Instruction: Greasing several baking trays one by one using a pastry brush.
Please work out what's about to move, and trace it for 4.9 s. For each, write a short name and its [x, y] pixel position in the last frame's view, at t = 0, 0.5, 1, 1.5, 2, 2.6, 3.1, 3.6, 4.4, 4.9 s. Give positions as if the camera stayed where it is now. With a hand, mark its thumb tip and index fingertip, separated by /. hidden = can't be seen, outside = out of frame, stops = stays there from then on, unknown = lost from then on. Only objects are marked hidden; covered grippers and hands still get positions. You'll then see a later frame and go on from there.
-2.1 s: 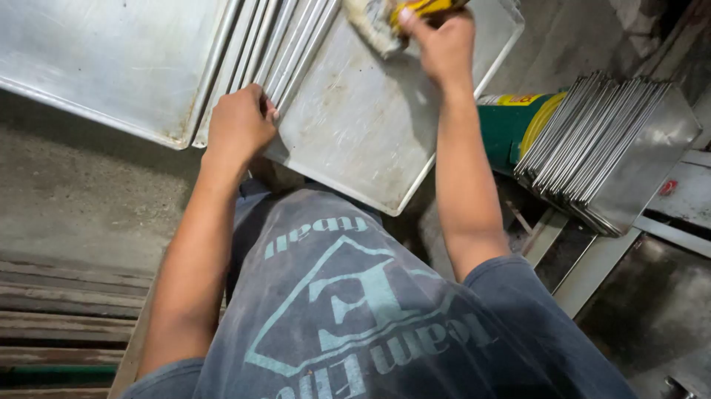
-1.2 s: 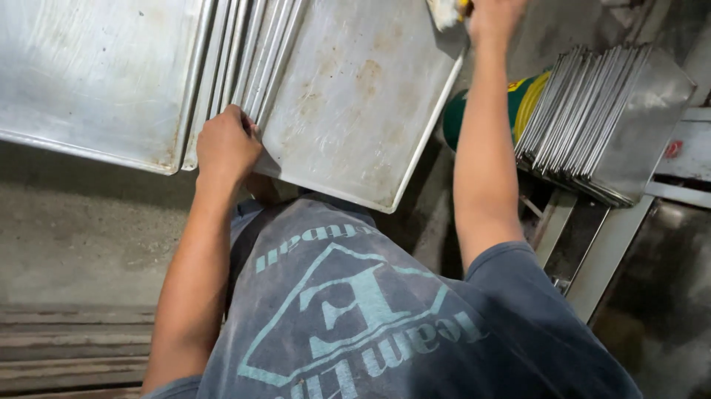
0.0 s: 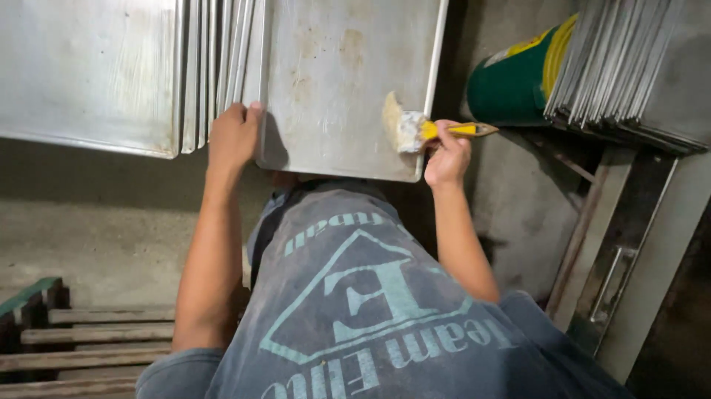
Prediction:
yellow-handled pastry brush: [428, 130] [407, 117] [293, 112] [277, 114] [379, 85] [326, 70] [332, 30] outside [336, 124] outside
metal baking tray with yellowish spots: [350, 61] [288, 57] [158, 29] [167, 7] outside stops
left hand: [256, 105]/[247, 121] [207, 123]/[202, 134] [61, 114]/[57, 124] [26, 67]/[22, 71] [245, 107]/[240, 97] [254, 107]/[262, 73] [255, 110]/[259, 78] [266, 125]/[272, 71] [276, 119]/[281, 66] [272, 132]/[275, 72]
right hand: [442, 126]/[442, 125] [426, 111]/[425, 108] [316, 105]/[319, 96] [293, 110]/[298, 103] [384, 91]/[394, 84] [325, 75]/[323, 63] unknown

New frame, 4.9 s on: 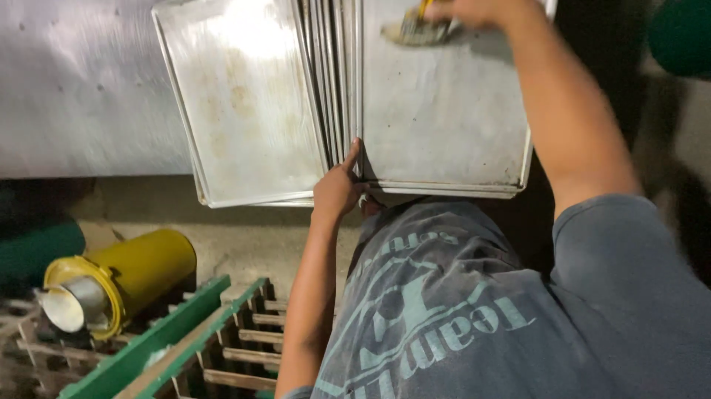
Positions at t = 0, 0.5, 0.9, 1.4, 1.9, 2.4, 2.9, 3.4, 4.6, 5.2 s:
yellow-handled pastry brush: [420, 19] [426, 97] [431, 154] [456, 64] [461, 115] [467, 170] [483, 88] [500, 1] hidden hidden
left hand: [366, 190]/[356, 140] [363, 188]/[353, 140] [362, 191]/[348, 143] [356, 189]/[345, 142] [360, 188]/[349, 144] [359, 191]/[347, 144] [360, 185]/[350, 141] [362, 186]/[350, 140] [362, 182]/[348, 137] [356, 176]/[345, 131]

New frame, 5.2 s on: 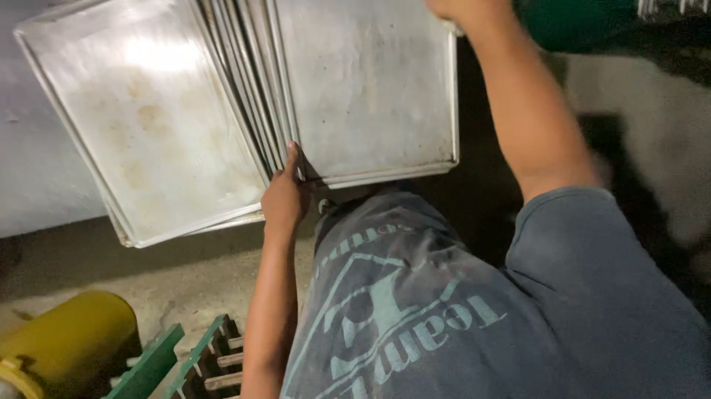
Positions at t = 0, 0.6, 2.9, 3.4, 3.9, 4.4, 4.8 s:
yellow-handled pastry brush: hidden [394, 132] outside [420, 128] [392, 161] [296, 185] [300, 183]
plain grey metal baking tray: [369, 67] [369, 67] [369, 67] [369, 67] [313, 125] [181, 175] [173, 170]
left hand: [310, 188]/[292, 143] [320, 178]/[295, 133] [283, 194]/[266, 159] [273, 182]/[263, 176] [232, 187]/[246, 202] [138, 235]/[160, 245] [162, 219]/[148, 212]
right hand: [438, 32]/[443, 27] [403, 153]/[411, 143] outside [432, 115]/[432, 110] [404, 152]/[408, 145] [303, 176]/[306, 167] [307, 178]/[311, 168]

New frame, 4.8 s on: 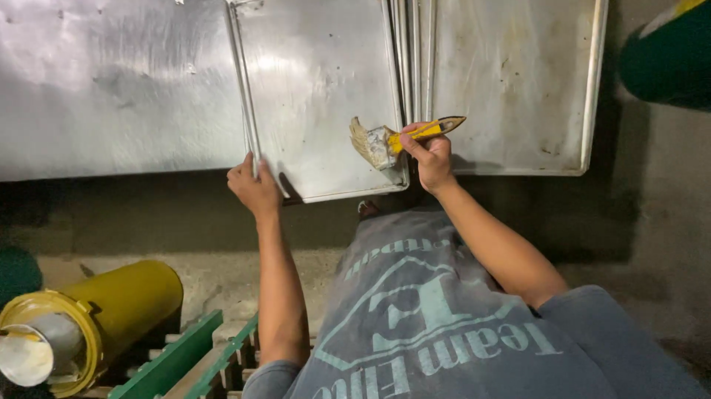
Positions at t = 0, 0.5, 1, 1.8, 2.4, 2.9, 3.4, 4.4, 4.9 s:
yellow-handled pastry brush: [396, 142] [465, 115] [402, 156] [394, 156] [400, 28] [384, 44] [396, 162] [427, 150] [472, 53]
plain grey metal baking tray: [320, 86] [258, 85] stops
dented metal baking tray with brown stains: [513, 69] [513, 69] [431, 83] [436, 83] [435, 84] [434, 77] [433, 76] [422, 86] [423, 83]
left hand: [260, 163]/[250, 155] [360, 148]/[361, 132] [351, 131]/[343, 134] [357, 142]/[351, 139] [353, 137]/[350, 138] [353, 133]/[350, 131] [350, 136]/[345, 133] [339, 143]/[335, 140] [340, 140]/[336, 137]
right hand: [404, 137]/[408, 130] [474, 116]/[484, 105] [409, 158]/[410, 150] [393, 162]/[390, 153] [396, 29]/[398, 19] [392, 57]/[384, 46] [403, 166]/[398, 156] [435, 159]/[429, 148] [470, 54]/[476, 49]

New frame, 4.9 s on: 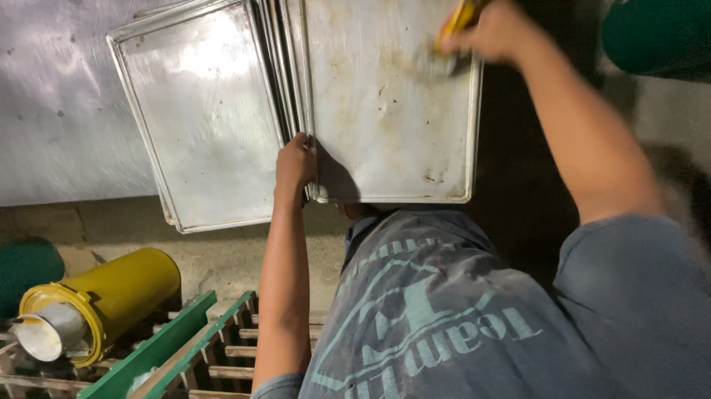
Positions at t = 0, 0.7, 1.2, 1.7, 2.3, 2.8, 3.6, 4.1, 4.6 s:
yellow-handled pastry brush: [447, 42] [411, 76] [358, 161] [343, 13] [362, 158] [427, 1] [404, 176] [461, 2] outside
right hand: [443, 45]/[451, 36] [417, 89]/[414, 75] [361, 165]/[357, 151] [340, 25]/[337, 22] [369, 164]/[363, 152] [422, 20]/[419, 16] [409, 180]/[402, 168] [459, 10]/outside [449, 14]/outside

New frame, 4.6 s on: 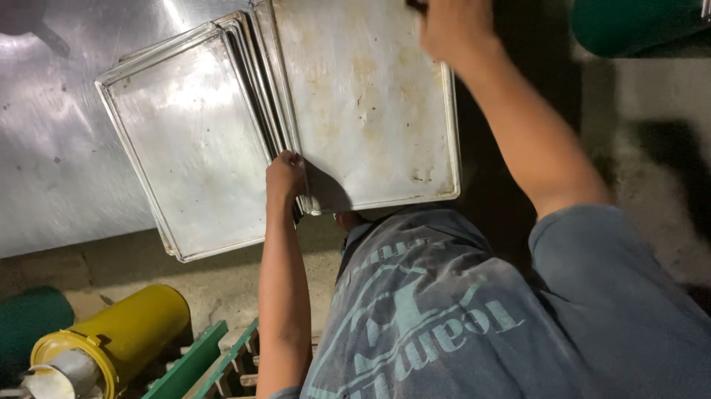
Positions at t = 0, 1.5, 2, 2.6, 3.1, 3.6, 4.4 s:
yellow-handled pastry brush: [416, 4] [337, 162] [379, 94] [437, 1] [448, 130] [517, 117] [457, 134]
dented metal baking tray with brown stains: [364, 98] [376, 97] [373, 92] [364, 94] [358, 92] [376, 98] [218, 150]
left hand: [300, 161]/[296, 163] [305, 154]/[302, 151] [303, 160]/[302, 157] [297, 164]/[293, 163] [291, 156]/[290, 160] [320, 165]/[309, 158] [179, 221]/[174, 218]
right hand: [419, 34]/[427, 17] [333, 172]/[332, 161] unknown

